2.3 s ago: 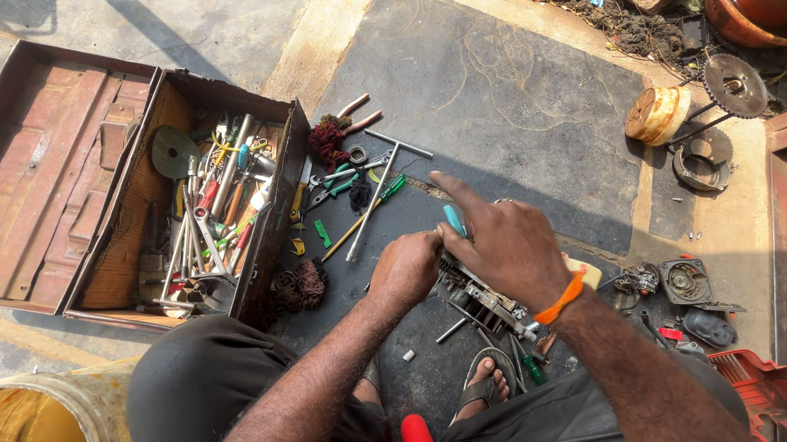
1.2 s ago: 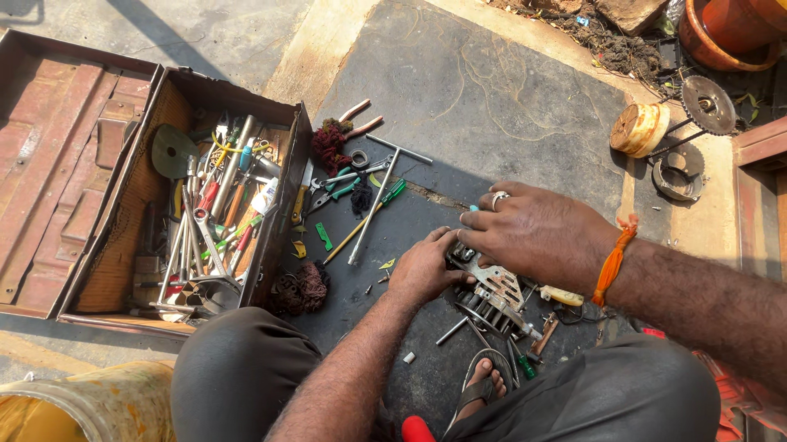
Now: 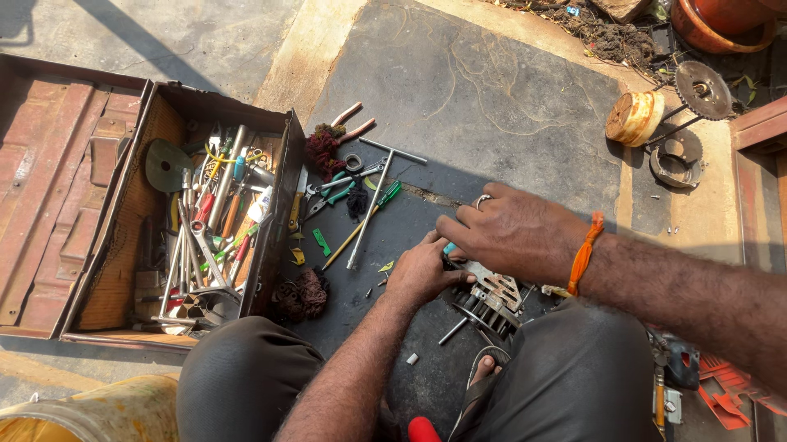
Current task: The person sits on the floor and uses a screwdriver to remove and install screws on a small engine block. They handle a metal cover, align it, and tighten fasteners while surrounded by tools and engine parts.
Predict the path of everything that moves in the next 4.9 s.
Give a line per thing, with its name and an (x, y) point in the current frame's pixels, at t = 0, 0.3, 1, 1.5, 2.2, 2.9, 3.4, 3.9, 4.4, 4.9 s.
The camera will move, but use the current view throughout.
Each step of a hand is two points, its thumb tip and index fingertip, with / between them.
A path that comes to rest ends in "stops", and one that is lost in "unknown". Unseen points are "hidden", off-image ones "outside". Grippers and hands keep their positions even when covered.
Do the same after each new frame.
teal T-handle screwdriver: (450, 247) (452, 241) (456, 225) (509, 212) (505, 203) (474, 225) (481, 227) (487, 228) (490, 228) (484, 240)
left hand: (475, 286)/(459, 246) (471, 282)/(452, 242) (479, 273)/(452, 232) (474, 263)/(464, 232) (473, 266)/(461, 234) (472, 267)/(460, 237) (481, 261)/(471, 226) (475, 281)/(467, 232) stops
right hand: (461, 257)/(453, 230) (448, 245)/(456, 219) (451, 237)/(448, 211) (504, 223)/(509, 205) (501, 215)/(506, 196) (485, 237)/(449, 203) (495, 226)/(455, 193) (477, 203)/(482, 183) (476, 208)/(472, 189) (475, 214)/(465, 195)

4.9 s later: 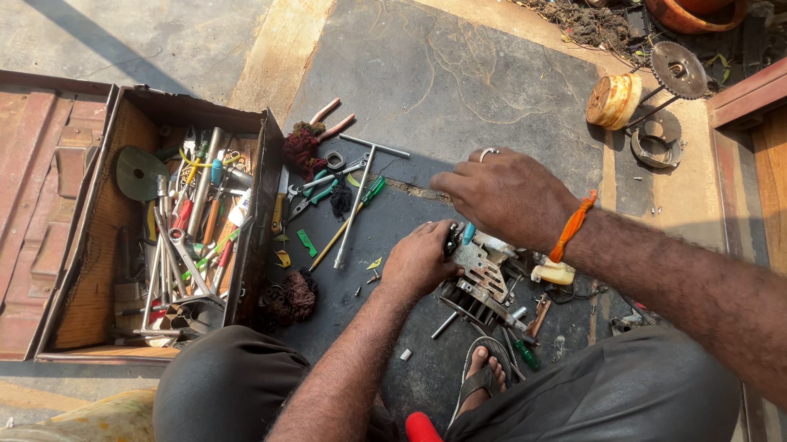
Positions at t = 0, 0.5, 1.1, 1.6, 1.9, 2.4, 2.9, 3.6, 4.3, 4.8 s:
teal T-handle screwdriver: (469, 231) (473, 211) (468, 205) (474, 218) (458, 222) (466, 228) (474, 229) (472, 221) (470, 212) (475, 232)
right hand: (458, 206)/(447, 187) (449, 203)/(455, 180) (457, 213)/(468, 179) (455, 203)/(453, 194) (478, 238)/(469, 204) (483, 244)/(460, 204) (487, 242)/(452, 204) (404, 206)/(390, 195) (455, 194)/(444, 139) (455, 239)/(462, 217)

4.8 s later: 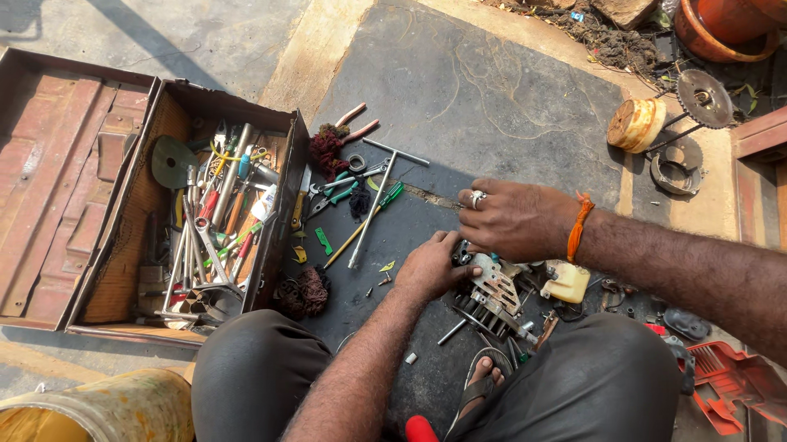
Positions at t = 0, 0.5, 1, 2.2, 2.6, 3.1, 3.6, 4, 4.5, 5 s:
teal T-handle screwdriver: (492, 245) (494, 261) (476, 253) (495, 246) (484, 255) (472, 266) (461, 248) (454, 249) (442, 247) (457, 236)
small engine block with metal cover: (493, 287) (492, 294) (489, 301) (495, 284) (494, 289) (495, 300) (491, 299) (488, 297) (472, 298) (474, 299)
left hand: (481, 276)/(457, 240) (482, 281)/(459, 247) (479, 280)/(461, 242) (482, 277)/(460, 240) (482, 279)/(459, 240) (477, 281)/(464, 246) (472, 275)/(471, 247) (467, 271)/(462, 245) (443, 257)/(445, 237) (442, 267)/(437, 256)
right hand: (471, 250)/(479, 229) (463, 243)/(487, 235) (468, 224)/(482, 222) (465, 240)/(466, 209) (471, 245)/(452, 229) (462, 249)/(470, 238) (464, 262)/(455, 229) (465, 251)/(438, 223) (446, 247)/(442, 222) (429, 247)/(447, 201)

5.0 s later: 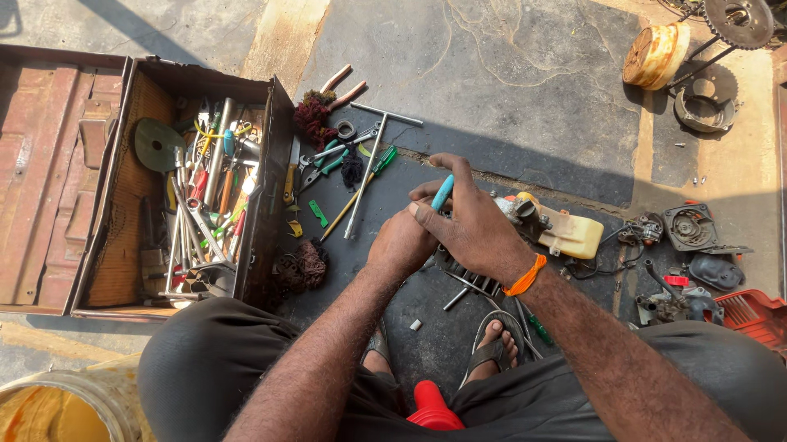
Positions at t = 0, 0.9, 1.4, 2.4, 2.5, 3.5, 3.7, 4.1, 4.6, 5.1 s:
teal T-handle screwdriver: (443, 193) (583, 217) (432, 303) stops
small engine block with metal cover: (473, 260) (482, 239) (479, 239) (476, 248) (475, 249) (479, 239) stops
left hand: (439, 230)/(435, 219) (438, 222)/(435, 214) (431, 220)/(424, 212) (434, 221)/(428, 216) (435, 221)/(429, 216) (423, 201)/(415, 194) (432, 182)/(420, 175) (414, 164)/(400, 164) (425, 162)/(411, 159) (437, 139)/(424, 135)
right hand: (413, 207)/(432, 157) (586, 182)/(579, 195) (425, 290)/(430, 284) (459, 216)/(462, 201) (460, 217)/(462, 203) (518, 195)/(522, 169) (569, 215)/(579, 175) (550, 251)/(557, 206) (597, 231)/(608, 192) (626, 249)/(635, 210)

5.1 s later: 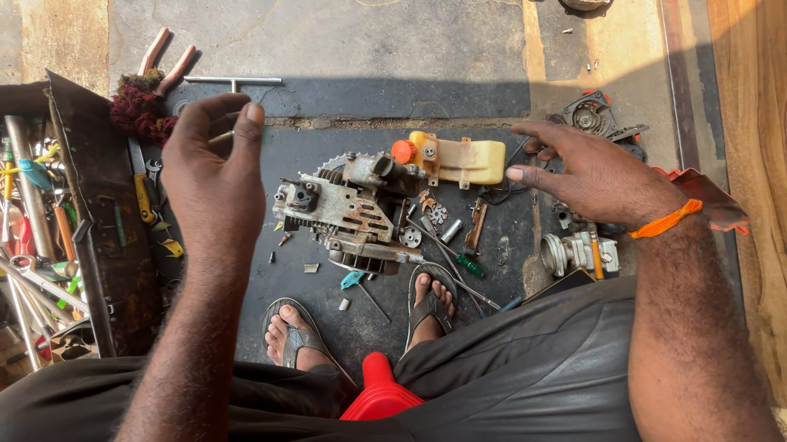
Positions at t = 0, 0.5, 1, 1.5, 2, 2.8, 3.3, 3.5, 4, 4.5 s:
left hand: (256, 112)/(245, 108) (211, 99)/(209, 96) (154, 110)/(162, 100) (188, 86)/(210, 87) (224, 95)/(234, 95) (260, 137)/(263, 135) (281, 137)/(284, 139) (285, 139)/(287, 141) (449, 285)/(418, 240) (576, 353)/(604, 306)
right hand: (514, 176)/(520, 127) (473, 191)/(479, 154) (437, 225)/(428, 216) (438, 223)/(436, 213) (431, 215)/(444, 210) (385, 200)/(376, 186) (386, 207)/(378, 197) (384, 207)/(374, 195) (369, 211)/(368, 194) (359, 206)/(372, 190)

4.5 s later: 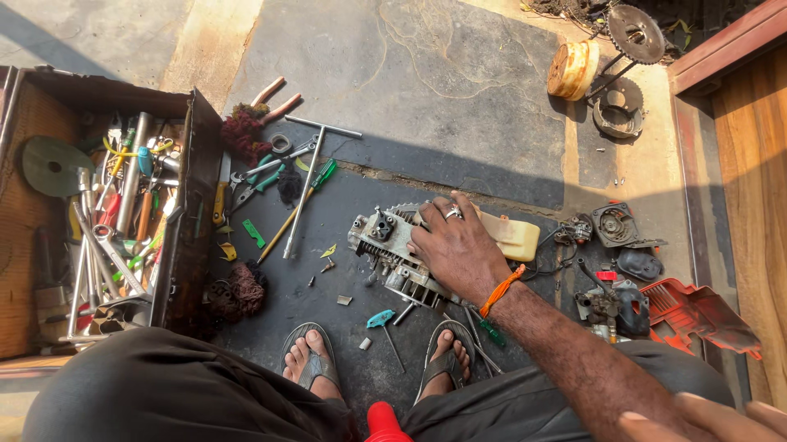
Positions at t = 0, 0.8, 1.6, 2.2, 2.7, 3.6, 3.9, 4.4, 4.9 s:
teal T-handle screwdriver: (381, 319) (381, 319) (381, 319) (406, 277) (439, 222) (424, 233) (430, 226) (429, 225) (436, 218)
small engine block with metal cover: (416, 246) (427, 262) (413, 250) (413, 250) (413, 250) (429, 259) stops
left hand: (619, 408)/(653, 362) (456, 249)/(437, 192) (388, 163)/(366, 147) (397, 163)/(378, 149) (427, 242)/(420, 216) (431, 246)/(427, 223) (430, 249)/(426, 225) (419, 249)/(420, 230) (428, 256)/(424, 237)
right hand: (412, 249)/(426, 238) (416, 248)/(426, 232) (393, 384)/(403, 370) (363, 319)/(358, 304) (455, 241)/(433, 204) (451, 243)/(420, 213) (453, 242)/(413, 215) (450, 239)/(406, 215) (426, 228)/(416, 190)

